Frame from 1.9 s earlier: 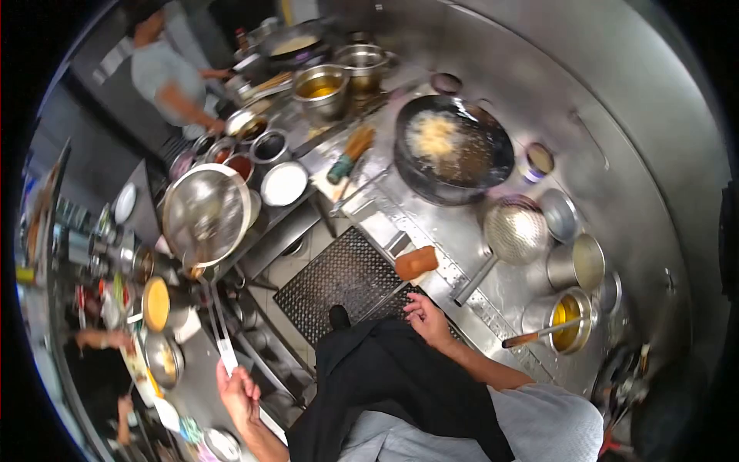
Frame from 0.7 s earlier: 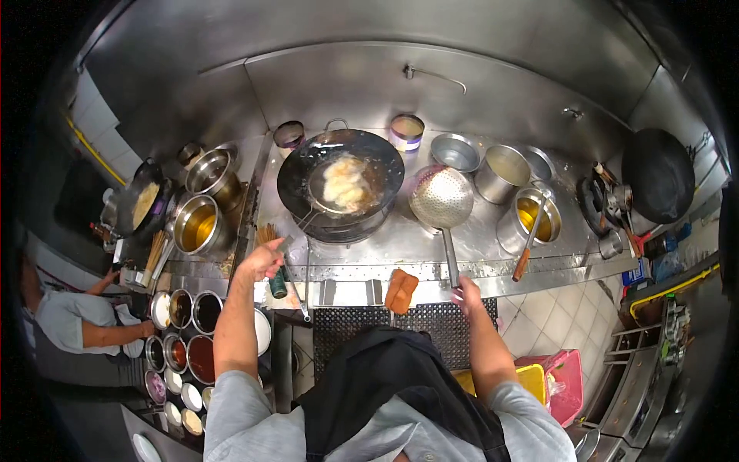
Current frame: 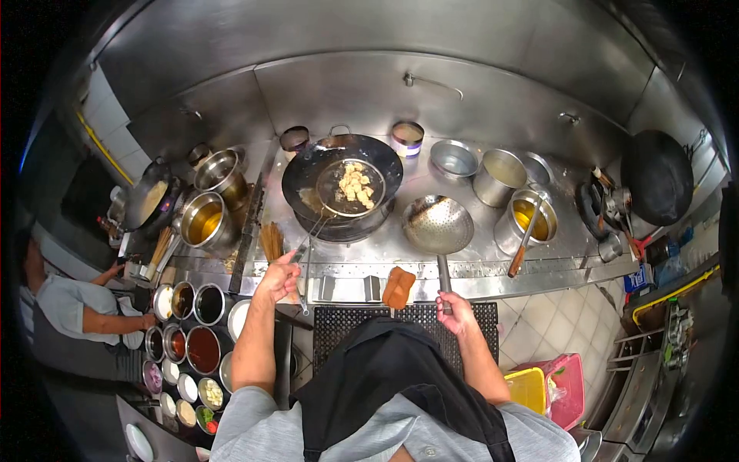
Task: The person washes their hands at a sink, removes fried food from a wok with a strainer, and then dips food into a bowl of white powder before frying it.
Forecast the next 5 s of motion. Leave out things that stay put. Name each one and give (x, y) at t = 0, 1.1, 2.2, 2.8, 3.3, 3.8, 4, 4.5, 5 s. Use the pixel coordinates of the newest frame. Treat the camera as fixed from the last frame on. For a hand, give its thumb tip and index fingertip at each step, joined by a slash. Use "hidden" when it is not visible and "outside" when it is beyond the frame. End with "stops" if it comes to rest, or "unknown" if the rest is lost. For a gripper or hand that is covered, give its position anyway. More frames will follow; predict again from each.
wire mesh strainer: (350, 188) (381, 156) (358, 175) (320, 143) (314, 168) (353, 178) (357, 181) (309, 156) (346, 157)
batch of golden fried food pieces: (356, 185) (431, 217) (436, 219) (440, 227) stops
left hand: (297, 268)/(294, 251) (327, 261)/(329, 238) (315, 245)/(314, 233) (284, 222)/(283, 212) (253, 215)/(260, 199) (286, 235)/(290, 222) (285, 240)/(290, 227) (267, 225)/(267, 210) (300, 218)/(302, 207)
right hand: (443, 293)/(442, 293) (441, 280)/(441, 281) (453, 283)/(449, 285) (479, 309)/(469, 313) (433, 388)/(432, 392) (422, 358)/(423, 363) (421, 363)/(424, 366) (422, 365)/(423, 369) (426, 368)/(429, 373)

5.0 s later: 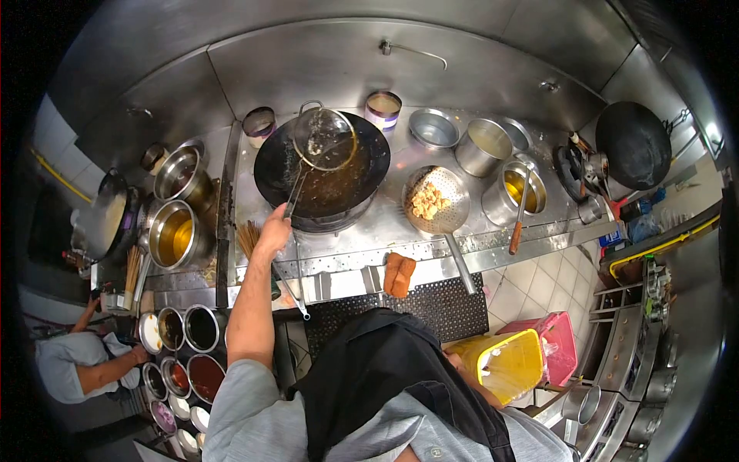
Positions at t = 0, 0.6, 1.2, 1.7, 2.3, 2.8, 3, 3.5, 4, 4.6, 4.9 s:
wire mesh strainer: (324, 139) (338, 142) (255, 108) (171, 173) (176, 168) stops
long metal tongs: (290, 290) (290, 290) (290, 290) (290, 290) (290, 290) (292, 277) (290, 274) (288, 278) (420, 239) (522, 276) (519, 351)
steel bowl of white powder: hidden hidden hidden hidden hidden hidden hidden hidden outside outside (527, 422)
white powder-coated food strips: hidden hidden hidden hidden hidden hidden hidden hidden hidden outside (507, 414)
left hand: (288, 220)/(287, 206) (282, 244)/(281, 225) (224, 177)/(225, 163) (176, 239)/(177, 233) (285, 302)/(279, 290) (306, 290)/(275, 278) (306, 292)/(279, 280) (302, 324)/(281, 314) (408, 297)/(391, 272) (483, 307)/(488, 282) (494, 339)/(517, 328)
right hand: (437, 351)/(439, 353) (436, 353)/(437, 355) (441, 364)/(442, 366) (407, 328)/(412, 319) (407, 283)/(403, 280) (392, 282)/(389, 279) (391, 282)/(388, 279) (391, 283)/(386, 282) (451, 340)/(450, 340) outside (502, 436)/(504, 433)

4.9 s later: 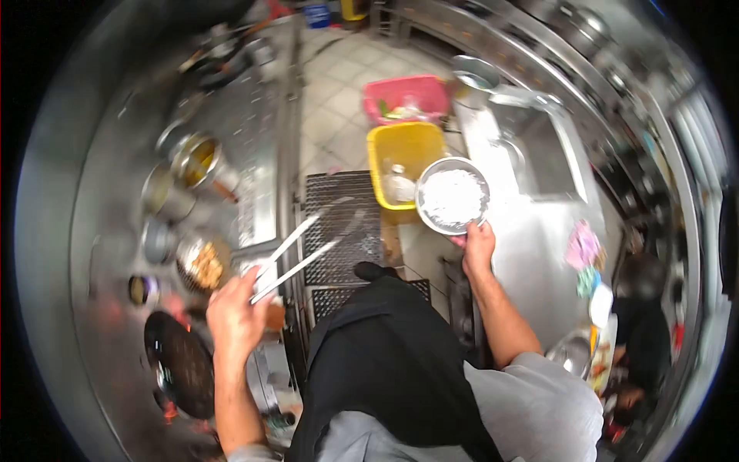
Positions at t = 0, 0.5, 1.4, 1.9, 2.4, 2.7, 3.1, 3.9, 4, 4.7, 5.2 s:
long metal tongs: (300, 249) (181, 295) (103, 401) (145, 389) (153, 333) (141, 340) (110, 365) hidden hidden (153, 406) (144, 379)
steel bowl of white powder: (453, 195) (218, 233) (174, 319) (180, 303) (171, 300) (172, 294) (165, 309) (155, 339) (158, 338) (155, 330) (153, 340)
white powder-coated food strips: (453, 195) (237, 236) (116, 357) (164, 358) (164, 358) (164, 358) (151, 316) (83, 362) (78, 370) (172, 384) (157, 390)
left hand: (266, 299)/(254, 271) (179, 330)/(165, 315) (114, 430)/(103, 423) (152, 410)/(152, 410) (160, 362)/(146, 353) (147, 369)/(135, 362) (120, 404)/(107, 395) unknown
right hand: (470, 224)/(467, 220) (250, 229)/(245, 230) (189, 306)/(188, 307) (199, 289)/(198, 290) (189, 285)/(188, 286) (189, 279)/(187, 281) (181, 293)/(180, 297) (168, 323)/(169, 325) (171, 321)/(171, 322) (165, 312)/(166, 314) (160, 323)/(163, 323)

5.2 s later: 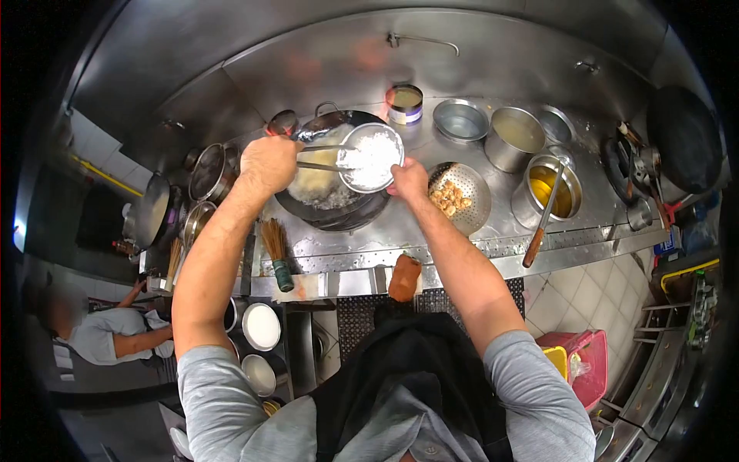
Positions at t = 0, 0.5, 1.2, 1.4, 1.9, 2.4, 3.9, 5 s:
long metal tongs: (323, 157) (277, 124) (268, 145) (287, 176) (334, 158) (285, 133) (325, 151) (290, 146)
steel bowl of white powder: (371, 157) (369, 158) (379, 145) (379, 149) (368, 153) (384, 151) (381, 151) (382, 140)
white powder-coated food strips: (314, 179) (333, 126) (311, 150) (323, 179) (327, 174) stops
left hand: (288, 165)/(295, 150) (237, 143)/(241, 116) (235, 164)/(236, 146) (258, 188)/(259, 180) (303, 173)/(304, 151) (252, 160)/(250, 136) (294, 172)/(293, 151) (265, 175)/(259, 157)
right hand: (394, 168)/(392, 169) (390, 168)/(388, 169) (400, 157)/(397, 155) (400, 159)/(399, 157) (390, 163)/(389, 163) (405, 162)/(403, 161) (402, 161)/(401, 160) (402, 151)/(402, 154)

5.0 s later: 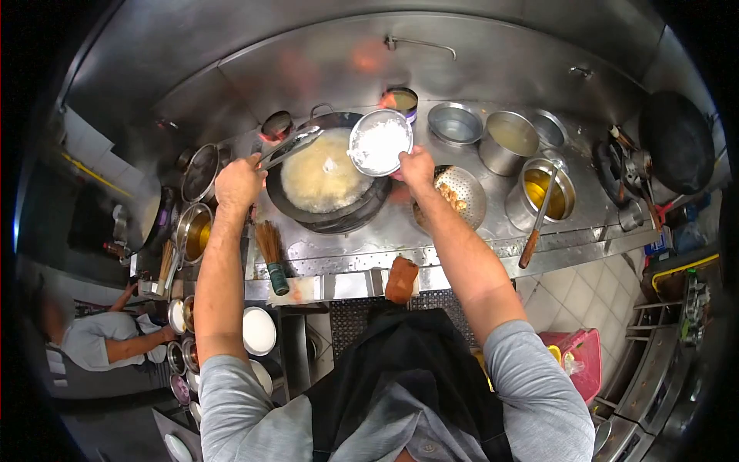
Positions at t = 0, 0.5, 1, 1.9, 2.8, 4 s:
long metal tongs: (290, 147) (325, 148) (309, 116) (332, 161) (388, 186) (538, 392)
steel bowl of white powder: (381, 142) (382, 149) (392, 148) (388, 170) (481, 224) outside
left hand: (264, 176)/(258, 157) (296, 161)/(298, 143) (286, 132)/(282, 117) (301, 179)/(305, 155) (348, 226)/(344, 198) (504, 407)/(499, 402)
right hand: (401, 154)/(401, 157) (402, 161)/(403, 162) (411, 163)/(410, 162) (411, 182)/(407, 180) (484, 243)/(482, 237) outside

